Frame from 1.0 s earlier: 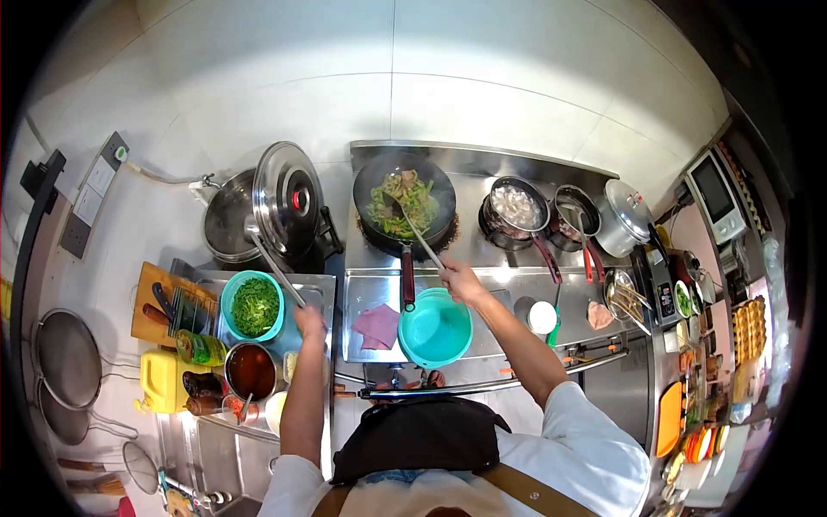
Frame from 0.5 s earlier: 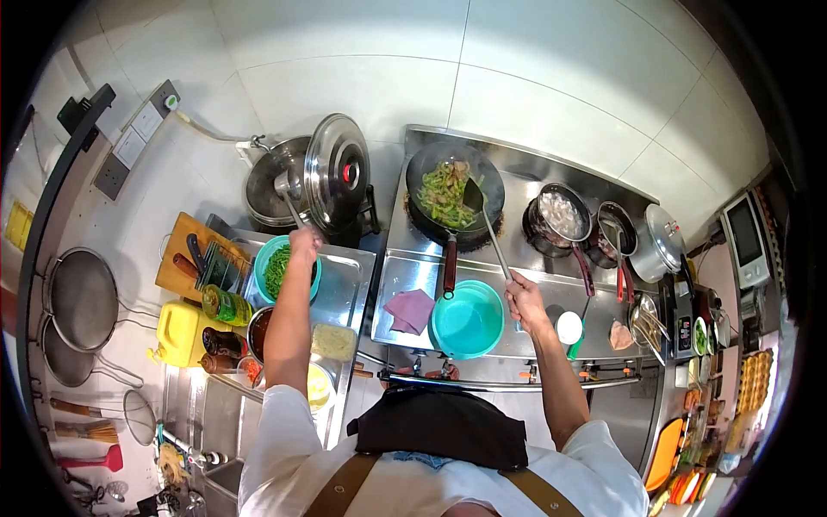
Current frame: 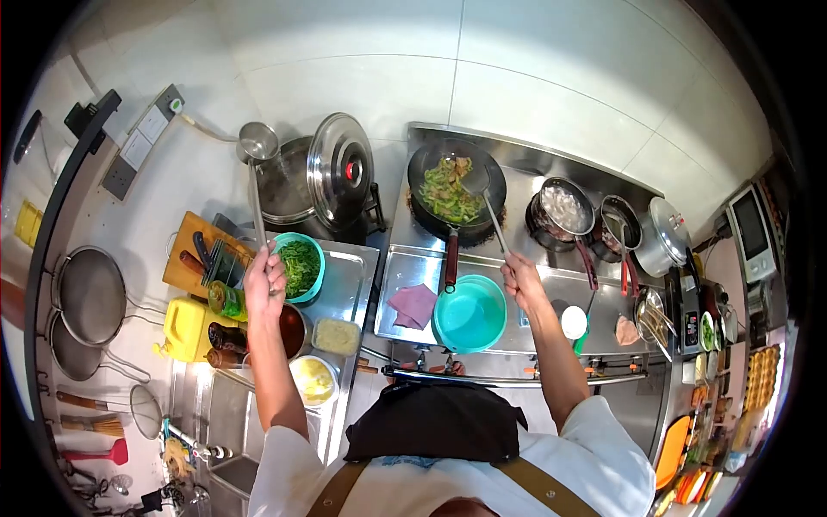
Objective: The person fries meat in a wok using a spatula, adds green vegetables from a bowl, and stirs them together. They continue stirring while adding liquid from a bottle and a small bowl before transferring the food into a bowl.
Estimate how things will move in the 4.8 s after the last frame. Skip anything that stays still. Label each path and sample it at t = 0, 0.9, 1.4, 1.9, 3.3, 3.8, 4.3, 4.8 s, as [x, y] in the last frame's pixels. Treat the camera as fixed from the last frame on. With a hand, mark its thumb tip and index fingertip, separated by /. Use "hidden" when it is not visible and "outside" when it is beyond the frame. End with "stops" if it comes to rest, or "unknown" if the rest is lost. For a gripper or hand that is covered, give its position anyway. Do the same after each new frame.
long steel ladle: [255, 178] [408, 155] [297, 194] [329, 235] stops
long metal spatula: [492, 216] [507, 208] [525, 163] [522, 203] [513, 178] [485, 197] [506, 222] [481, 209]
left hand: [263, 249]/[273, 245] [395, 250]/[401, 245] [326, 252]/[331, 256] [360, 284]/[346, 278] [404, 313]/[397, 300] [457, 257]/[456, 262] [461, 286]/[456, 294] [459, 261]/[455, 268]
right hand: [508, 255]/[505, 260] [526, 241]/[520, 242] [546, 233]/[541, 224] [547, 250]/[546, 242] [537, 183]/[545, 185] [525, 220]/[517, 216] [543, 255]/[539, 247] [510, 245]/[507, 241]

